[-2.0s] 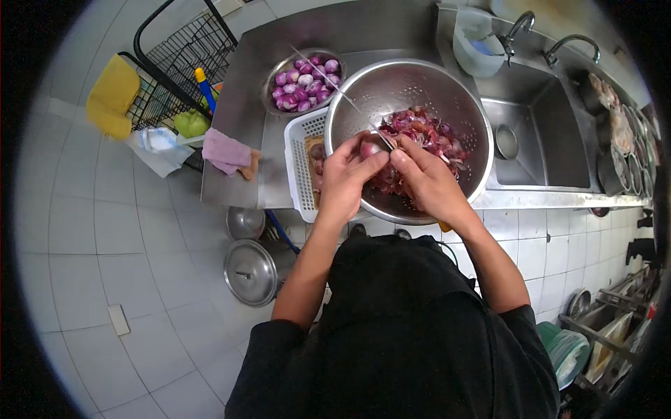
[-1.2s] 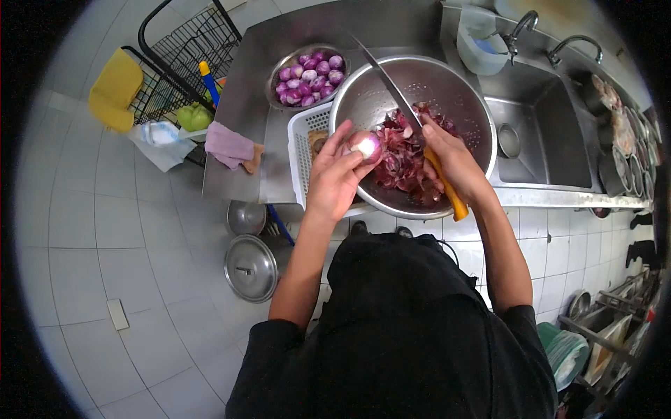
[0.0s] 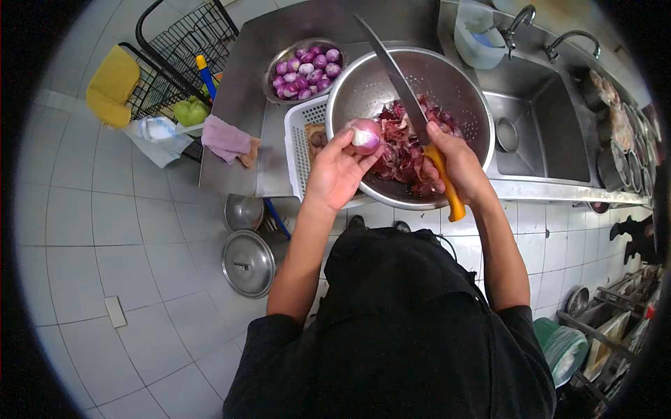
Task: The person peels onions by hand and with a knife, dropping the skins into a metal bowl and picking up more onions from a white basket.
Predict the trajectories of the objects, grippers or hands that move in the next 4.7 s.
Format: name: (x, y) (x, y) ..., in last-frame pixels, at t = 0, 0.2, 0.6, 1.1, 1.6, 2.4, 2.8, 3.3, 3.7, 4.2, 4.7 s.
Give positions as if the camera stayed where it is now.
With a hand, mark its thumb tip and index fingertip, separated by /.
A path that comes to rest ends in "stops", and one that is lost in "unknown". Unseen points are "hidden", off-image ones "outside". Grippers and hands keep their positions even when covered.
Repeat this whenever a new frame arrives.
long knife with yellow handle: (413, 111) (411, 118) (411, 110) (407, 116) (410, 111) (358, 121) (350, 139) (354, 130) (351, 115) (405, 112) (420, 100)
red onion: (365, 136) (363, 135) (364, 131) (368, 128) (380, 132) (372, 127) (376, 132) (380, 133) (380, 127) (374, 141) (374, 134)
left hand: (350, 134)/(359, 120) (349, 132)/(361, 121) (351, 131)/(366, 120) (378, 137)/(356, 109) (384, 138)/(367, 115) (363, 143)/(358, 120) (369, 152)/(362, 127) (379, 148)/(362, 125) (372, 136)/(361, 122) (367, 148)/(359, 127) (362, 136)/(368, 119)
right hand: (431, 123)/(426, 156) (427, 130)/(416, 154) (430, 129)/(439, 113) (433, 131)/(414, 175) (437, 128)/(424, 180) (401, 168)/(404, 129) (397, 180)/(399, 131) (398, 171)/(397, 136) (391, 160)/(393, 128) (429, 121)/(423, 154) (436, 122)/(428, 123)

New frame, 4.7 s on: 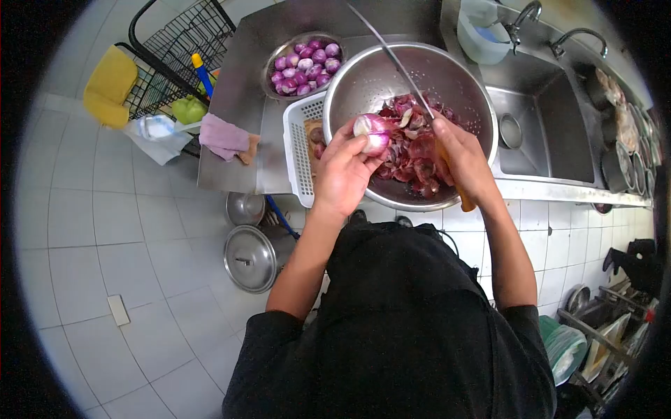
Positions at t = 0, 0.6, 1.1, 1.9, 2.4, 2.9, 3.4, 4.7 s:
long knife with yellow handle: (419, 98) (378, 116) (367, 115) (378, 113) (428, 102) (428, 104) (415, 99) (362, 124)
red onion: (371, 134) (382, 139) (391, 129) (394, 130) (393, 137) (382, 131) (387, 132) (387, 133)
left hand: (359, 137)/(365, 119) (371, 134)/(380, 124) (378, 135)/(386, 122) (381, 135)/(384, 119) (383, 140)/(387, 115) (372, 132)/(383, 117) (377, 131)/(392, 117) (391, 152)/(386, 126)
right hand: (436, 123)/(428, 122) (417, 159)/(424, 124) (415, 163)/(412, 131) (418, 156)/(412, 130) (440, 128)/(430, 116) (447, 127)/(441, 118) (437, 136)/(435, 118) (403, 179)/(412, 135)

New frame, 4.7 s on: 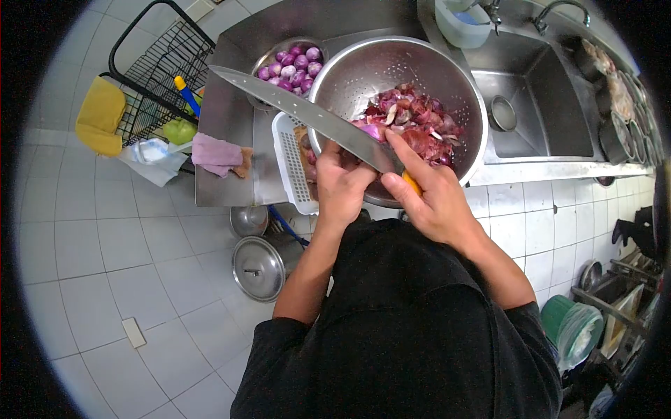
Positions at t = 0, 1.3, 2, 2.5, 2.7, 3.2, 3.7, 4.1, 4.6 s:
long knife with yellow handle: (340, 130) (340, 131) (352, 121) (395, 103) (398, 98) (353, 118) (359, 124) (405, 112) (393, 106)
red onion: (369, 134) (369, 134) (360, 143) (356, 141) (361, 140) (368, 138) (364, 145) (349, 139) (356, 136)
left hand: (375, 153)/(367, 127) (373, 153)/(362, 129) (371, 154)/(353, 130) (353, 158)/(346, 122) (359, 157)/(352, 121) (362, 156)/(358, 122) (364, 163)/(356, 124) (345, 153)/(342, 119) (345, 141)/(350, 124)
right hand: (388, 180)/(393, 133) (387, 180)/(394, 134) (388, 157)/(383, 139) (417, 124)/(405, 130) (421, 124)/(409, 117) (402, 165)/(402, 131) (396, 166)/(388, 137) (424, 121)/(421, 156) (416, 135)/(422, 119)

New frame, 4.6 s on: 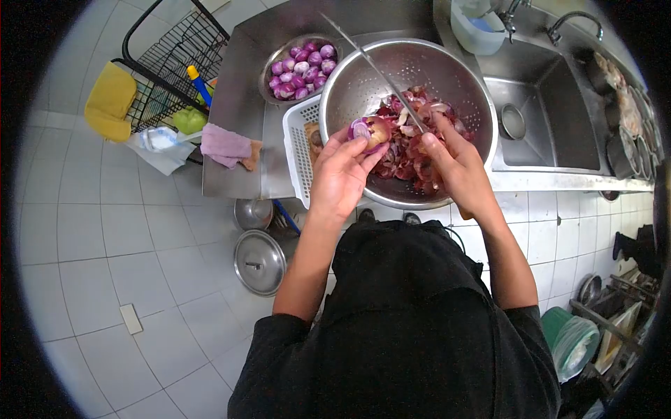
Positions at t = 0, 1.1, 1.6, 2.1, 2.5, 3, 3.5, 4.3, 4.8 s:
long knife with yellow handle: (407, 107) (348, 135) (344, 141) (340, 143) (383, 116) (413, 102) (399, 118) (413, 113) (406, 111)
red onion: (368, 134) (373, 137) (369, 137) (369, 140) (368, 155) (368, 148) (375, 141) stops
left hand: (358, 138)/(363, 123) (379, 156)/(361, 122) (379, 158)/(357, 124) (381, 161)/(361, 128) (376, 176)/(354, 136) (360, 154)/(360, 126) (365, 144)/(371, 123) (366, 148)/(363, 119) (380, 152)/(363, 118)
right hand: (428, 137)/(434, 122) (396, 183)/(404, 130) (395, 186)/(396, 136) (386, 184)/(392, 137) (412, 141)/(401, 127) (429, 123)/(417, 144) (421, 137)/(411, 164) (433, 134)/(429, 126) (431, 143)/(437, 121)

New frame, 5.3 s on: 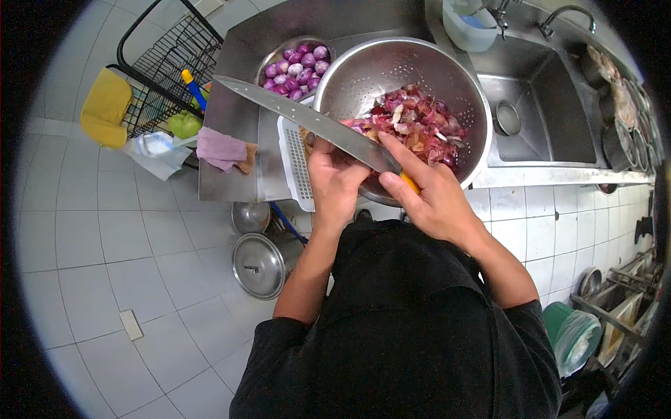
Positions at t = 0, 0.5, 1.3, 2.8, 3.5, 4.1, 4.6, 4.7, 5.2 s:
long knife with yellow handle: (338, 134) (338, 122) (406, 105) (370, 112) (375, 109) (398, 99) (366, 111) (335, 116) (307, 115)
red onion: (359, 134) (355, 145) (362, 139) (360, 143) (367, 144) (362, 140) (354, 133) (357, 128) (340, 122)
left hand: (372, 155)/(350, 123) (374, 149)/(347, 122) (377, 150)/(354, 113) (383, 154)/(356, 126) (390, 151)/(365, 123) (370, 149)/(351, 117) (358, 143)/(345, 114) (359, 144)/(343, 113) (338, 140)/(327, 112)
right hand: (386, 180)/(387, 135) (385, 168)/(384, 133) (427, 132)/(420, 128) (410, 151)/(388, 133) (407, 150)/(389, 135) (422, 125)/(406, 117) (399, 146)/(397, 123) (385, 159)/(386, 121) (354, 157)/(355, 122)

